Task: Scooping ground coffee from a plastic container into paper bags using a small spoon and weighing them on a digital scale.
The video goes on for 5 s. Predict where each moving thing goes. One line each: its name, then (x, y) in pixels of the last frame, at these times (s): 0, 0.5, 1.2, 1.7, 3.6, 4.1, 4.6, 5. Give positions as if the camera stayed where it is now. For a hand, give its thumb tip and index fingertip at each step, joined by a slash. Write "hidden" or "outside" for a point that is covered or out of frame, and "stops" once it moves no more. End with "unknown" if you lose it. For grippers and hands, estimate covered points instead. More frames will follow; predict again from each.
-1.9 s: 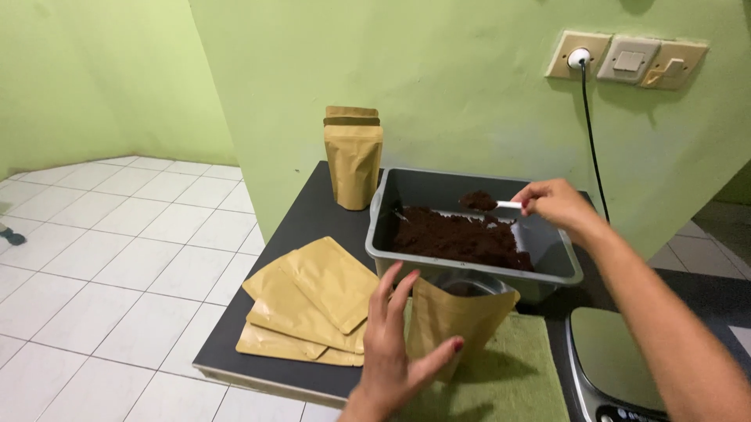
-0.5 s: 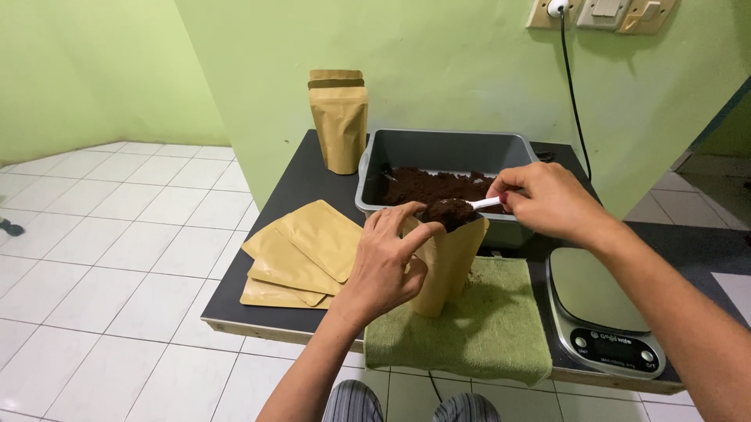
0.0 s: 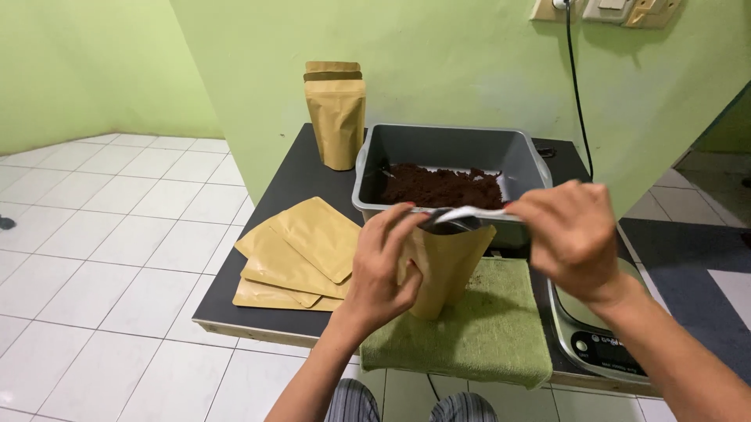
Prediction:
open kraft paper pouch: (446, 267) (437, 265) (507, 258) (632, 237) (659, 257) stops
left hand: (406, 264)/(426, 214) (405, 272)/(409, 262) (469, 261)/(469, 262) (586, 249)/(586, 248) unknown
right hand: (536, 207)/(510, 210) (493, 205)/(483, 202) outside outside outside/(463, 415) unknown

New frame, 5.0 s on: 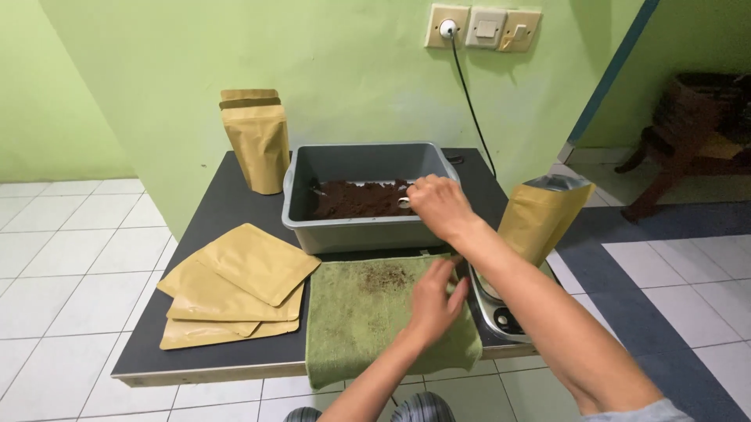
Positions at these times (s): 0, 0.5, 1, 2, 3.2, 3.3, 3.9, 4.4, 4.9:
white plastic spoon: (406, 199) (611, 148) (600, 158) (556, 183) (590, 175) (590, 176) (594, 172) (600, 167) (612, 159)
left hand: (464, 280)/(462, 260) (497, 223)/(502, 216) (497, 222)/(502, 217) (501, 226)/(502, 220) (407, 303)/(409, 294) stops
right hand: (421, 192)/(421, 203) (665, 133)/(664, 126) (626, 139)/(623, 137) (562, 172)/(556, 175) (612, 155)/(612, 159) (610, 157)/(610, 160) (621, 150)/(619, 153) (634, 140)/(628, 146) (655, 136)/(651, 139)

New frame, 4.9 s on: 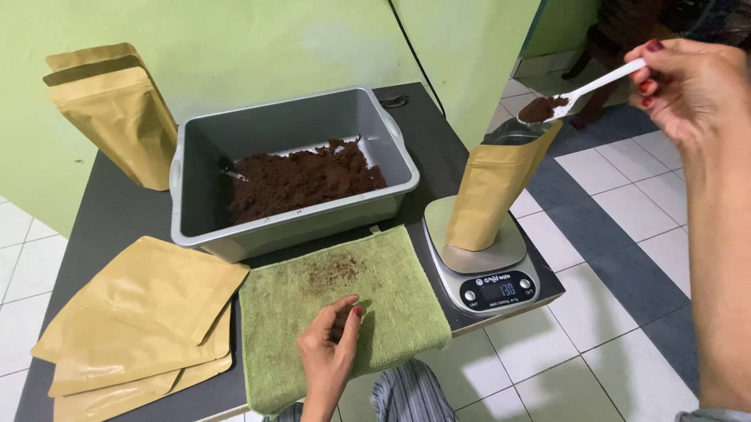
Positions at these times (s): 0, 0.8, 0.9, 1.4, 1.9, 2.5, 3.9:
white plastic spoon: (583, 90) (334, 103) (325, 141) (305, 160) (312, 157) (311, 159) (269, 202)
open kraft paper pouch: (493, 188) (493, 188) (493, 188) (493, 188) (493, 188) (493, 188) (482, 207)
right hand: (636, 52)/(631, 56) (370, 102)/(359, 95) (342, 134)/(335, 156) (318, 174)/(316, 173) (325, 170)/(320, 170) (325, 171)/(317, 177) (498, 132)/(487, 115)

